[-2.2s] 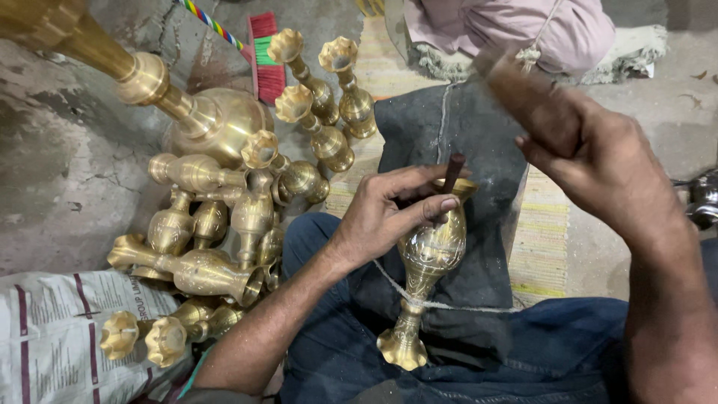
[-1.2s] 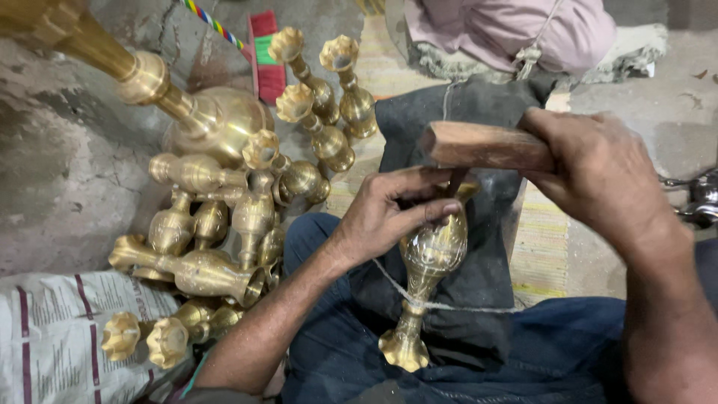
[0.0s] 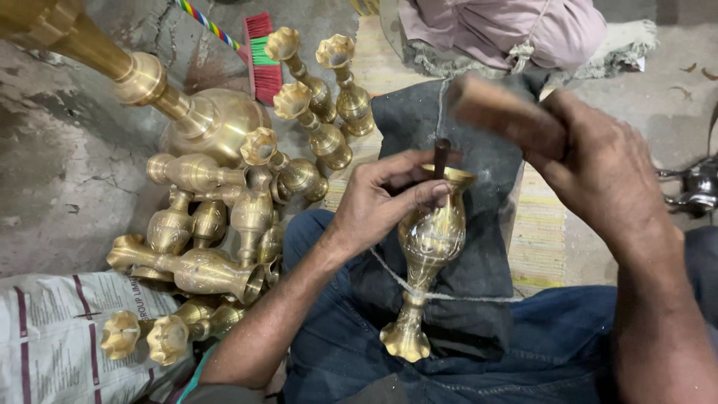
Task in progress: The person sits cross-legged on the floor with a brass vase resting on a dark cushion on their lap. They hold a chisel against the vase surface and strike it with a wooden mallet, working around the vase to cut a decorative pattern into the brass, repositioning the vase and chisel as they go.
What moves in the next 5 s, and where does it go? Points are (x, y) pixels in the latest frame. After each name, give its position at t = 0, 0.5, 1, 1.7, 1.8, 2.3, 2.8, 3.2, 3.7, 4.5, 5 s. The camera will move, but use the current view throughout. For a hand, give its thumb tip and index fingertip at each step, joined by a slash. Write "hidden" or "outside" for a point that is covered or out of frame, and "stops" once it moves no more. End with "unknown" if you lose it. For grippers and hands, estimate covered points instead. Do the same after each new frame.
wooden mallet: (510, 116) (521, 140) (628, 122) (608, 125) (527, 161) (526, 160) (534, 159) (529, 163) (581, 134) (469, 132) (487, 126)
dark metal chisel: (440, 162) (467, 180) (470, 183) (473, 182) (471, 185) (472, 187) (475, 186) (471, 189) (474, 188) (423, 177) (447, 174)
left hand: (440, 194)/(449, 158) (460, 204)/(467, 173) (457, 209)/(471, 177) (458, 209)/(469, 175) (458, 207)/(472, 171) (462, 206)/(478, 170) (462, 211)/(479, 173) (459, 211)/(476, 174) (454, 212)/(474, 178) (437, 194)/(428, 161) (453, 199)/(449, 165)
right hand: (527, 149)/(545, 122) (520, 167)/(536, 135) (535, 157)/(551, 165) (535, 149)/(556, 151) (530, 156)/(552, 156) (528, 161)/(547, 160) (537, 168)/(560, 157) (535, 165)/(555, 158) (531, 165)/(555, 163) (455, 179)/(467, 154) (514, 154)/(521, 116)

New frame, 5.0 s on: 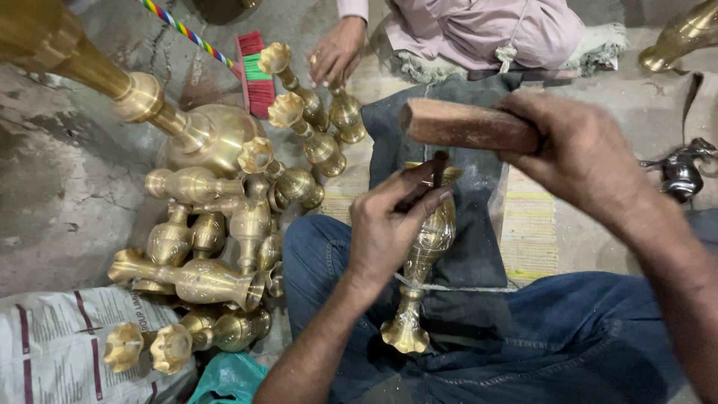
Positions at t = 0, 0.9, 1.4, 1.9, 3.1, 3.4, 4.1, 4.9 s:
wooden mallet: (473, 126) (508, 141) (518, 133) (540, 105) (512, 135) (534, 111) (489, 124) (527, 103)
dark metal chisel: (438, 173) (452, 172) (455, 165) (455, 163) (455, 166) (454, 167) (438, 174) (442, 172)
left hand: (445, 196)/(439, 164) (457, 194)/(453, 161) (451, 193)/(447, 161) (452, 193)/(452, 161) (450, 194)/(454, 163) (450, 196)/(448, 165) (443, 201)/(438, 168) (447, 200)/(444, 163)
right hand: (500, 151)/(504, 115) (544, 163)/(552, 129) (543, 165)/(550, 129) (538, 160)/(558, 138) (532, 165)/(544, 135) (522, 161)/(533, 120) (525, 136)/(543, 109) (531, 155)/(538, 121)

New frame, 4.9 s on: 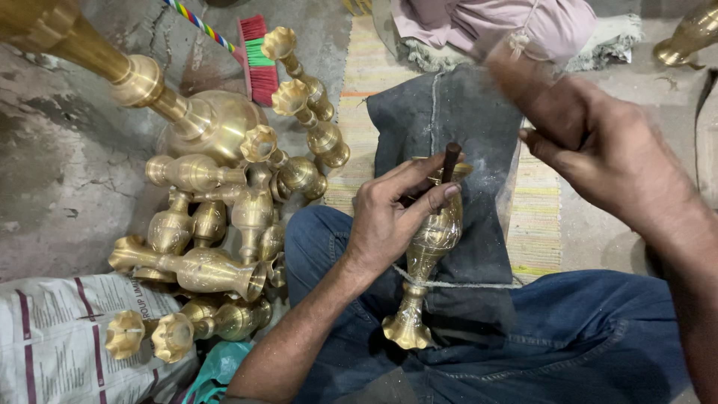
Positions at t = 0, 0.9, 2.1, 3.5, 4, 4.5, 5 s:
wooden mallet: (538, 95) (529, 110) (533, 115) (517, 141) (662, 88) (520, 143) (596, 115)
dark metal chisel: (449, 165) (452, 167) (446, 156) (461, 159) stops
left hand: (453, 194)/(451, 156) (450, 196)/(448, 162) (440, 184)/(445, 159) (453, 189)/(460, 159) (454, 187)/(465, 154) stops
right hand: (540, 150)/(549, 115) (525, 153)/(538, 116) (536, 152)/(560, 133) (535, 161)/(549, 125) (571, 111)/(588, 115) (549, 154)/(559, 140) (557, 146)/(575, 135)

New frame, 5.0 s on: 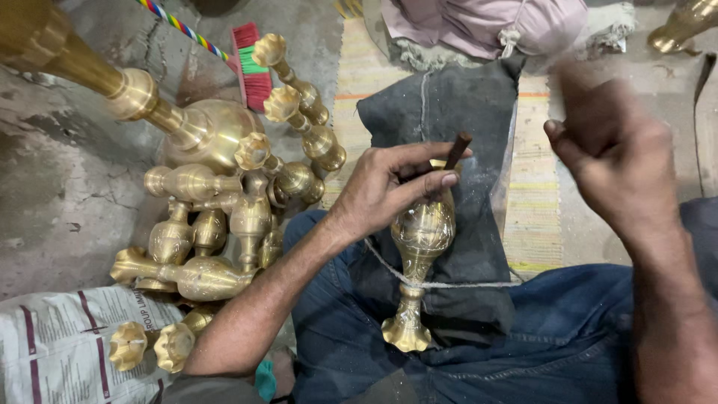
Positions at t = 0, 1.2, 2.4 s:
wooden mallet: (589, 107) (519, 138) (522, 135)
right hand: (551, 140)/(569, 128) (542, 159)/(560, 145) (539, 160)/(566, 140)

